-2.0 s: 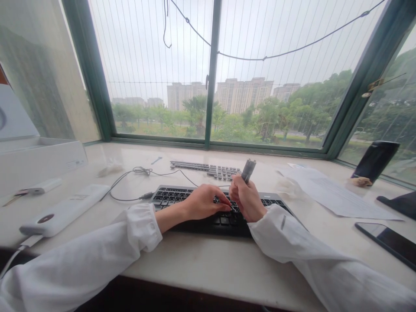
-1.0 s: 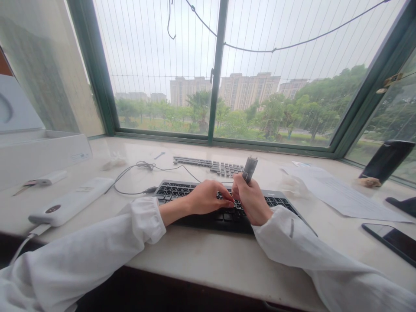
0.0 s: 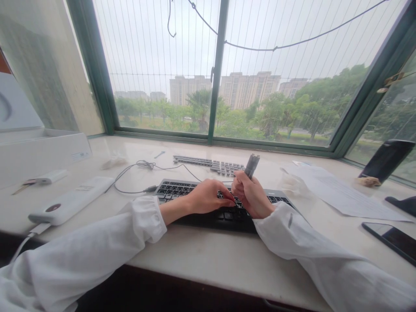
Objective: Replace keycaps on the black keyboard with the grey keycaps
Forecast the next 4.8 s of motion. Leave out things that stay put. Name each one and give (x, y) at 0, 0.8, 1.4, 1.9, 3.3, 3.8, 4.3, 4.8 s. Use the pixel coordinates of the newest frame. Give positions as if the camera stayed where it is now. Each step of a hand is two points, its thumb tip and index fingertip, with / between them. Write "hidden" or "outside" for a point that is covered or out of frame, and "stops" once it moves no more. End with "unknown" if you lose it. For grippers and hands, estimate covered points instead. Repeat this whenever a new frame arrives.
right hand: (234, 171)/(245, 185) (231, 173)/(238, 189) (232, 171)/(239, 184) (236, 169)/(241, 185) (233, 170)/(242, 185) (235, 169)/(245, 183) (235, 170)/(243, 183) (232, 171)/(241, 185)

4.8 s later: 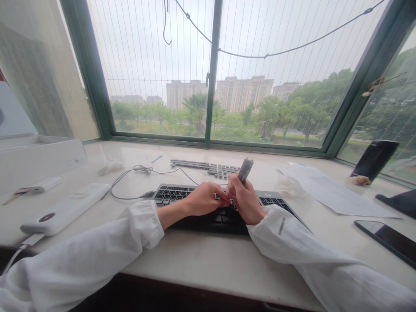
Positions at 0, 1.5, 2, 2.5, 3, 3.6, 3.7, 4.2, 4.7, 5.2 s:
small black keycap: hidden hidden hidden hidden (223, 184) (222, 184) (222, 184) (223, 183) (222, 180) (204, 171)
left hand: (229, 205)/(232, 206) (231, 207)/(229, 206) (231, 207)/(228, 207) (234, 206)/(232, 203) (223, 186)/(224, 185) (220, 187)/(222, 189) (220, 187)/(222, 188) (220, 187)/(224, 181) (220, 183)/(222, 179) (203, 173)/(204, 171)
right hand: (229, 174)/(238, 187) (222, 183)/(229, 196) (222, 186)/(229, 198) (243, 168)/(251, 184) (232, 193)/(225, 186) (238, 194)/(223, 187) (236, 193)/(223, 186) (238, 192)/(227, 182) (237, 192)/(225, 179) (242, 178)/(237, 172)

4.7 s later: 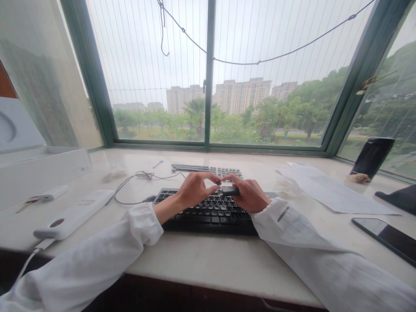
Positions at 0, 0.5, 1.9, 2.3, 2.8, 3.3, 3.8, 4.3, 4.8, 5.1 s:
small black keycap: (219, 183) (202, 175) (205, 174) hidden hidden hidden hidden hidden hidden hidden
left hand: (218, 186)/(220, 182) (202, 177)/(202, 174) (204, 174)/(204, 173) (207, 173)/(205, 172) (222, 195)/(220, 194) (220, 212)/(221, 207) (222, 214)/(223, 209) (223, 212)/(223, 209) stops
right hand: (235, 194)/(223, 181) (239, 180)/(234, 175) (243, 181)/(241, 181) (243, 181)/(241, 182) (244, 174)/(242, 178) (230, 167)/(235, 179) (222, 175)/(230, 185) (221, 175)/(228, 186) (218, 176)/(224, 186) (218, 174)/(223, 186)

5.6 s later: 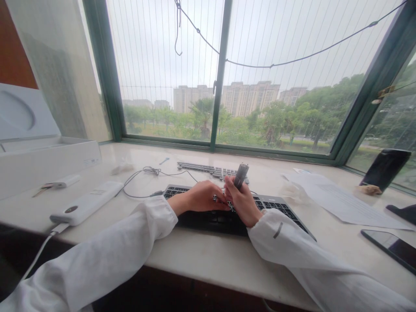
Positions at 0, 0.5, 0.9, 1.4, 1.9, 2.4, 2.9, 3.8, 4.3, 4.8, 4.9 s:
small black keycap: hidden hidden hidden hidden hidden (223, 188) (221, 187) (210, 178) (198, 177) (203, 176) (203, 177)
left hand: (228, 209)/(229, 208) (230, 212)/(229, 208) (230, 212)/(227, 209) (230, 213)/(222, 209) (230, 211)/(223, 207) (221, 191)/(224, 189) (221, 191)/(223, 191) (210, 180)/(212, 178) (201, 178)/(200, 177) (205, 179)/(203, 176) (204, 179)/(203, 176)
right hand: (226, 178)/(228, 189) (225, 180)/(229, 190) (225, 183)/(227, 192) (223, 186)/(225, 195) (226, 184)/(228, 193) (228, 184)/(233, 191) (228, 190)/(229, 195) (235, 189)/(232, 188) (247, 186)/(245, 187) stops

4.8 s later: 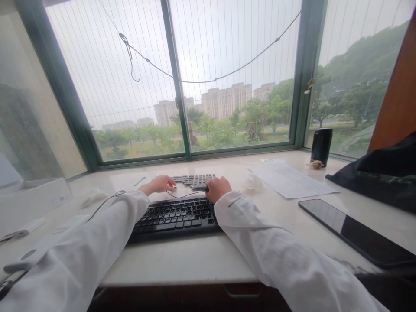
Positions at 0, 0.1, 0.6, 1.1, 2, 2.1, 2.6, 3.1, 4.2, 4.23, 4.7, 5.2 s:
left hand: (176, 190)/(176, 188) (176, 190)/(176, 188) (179, 182)/(179, 182) (180, 183)/(181, 182) (178, 182)/(181, 183) (179, 182)/(181, 183) (178, 180)/(180, 181) (186, 198)/(186, 197) (181, 217)/(184, 213) stops
right hand: (208, 189)/(209, 190) (208, 190)/(209, 190) (208, 190)/(209, 190) (207, 190)/(209, 190) (206, 191)/(208, 191) (206, 191)/(209, 191) (207, 191)/(209, 191) (207, 187)/(208, 190) (176, 186)/(182, 193) (175, 186)/(182, 193) (173, 186)/(178, 193) unknown

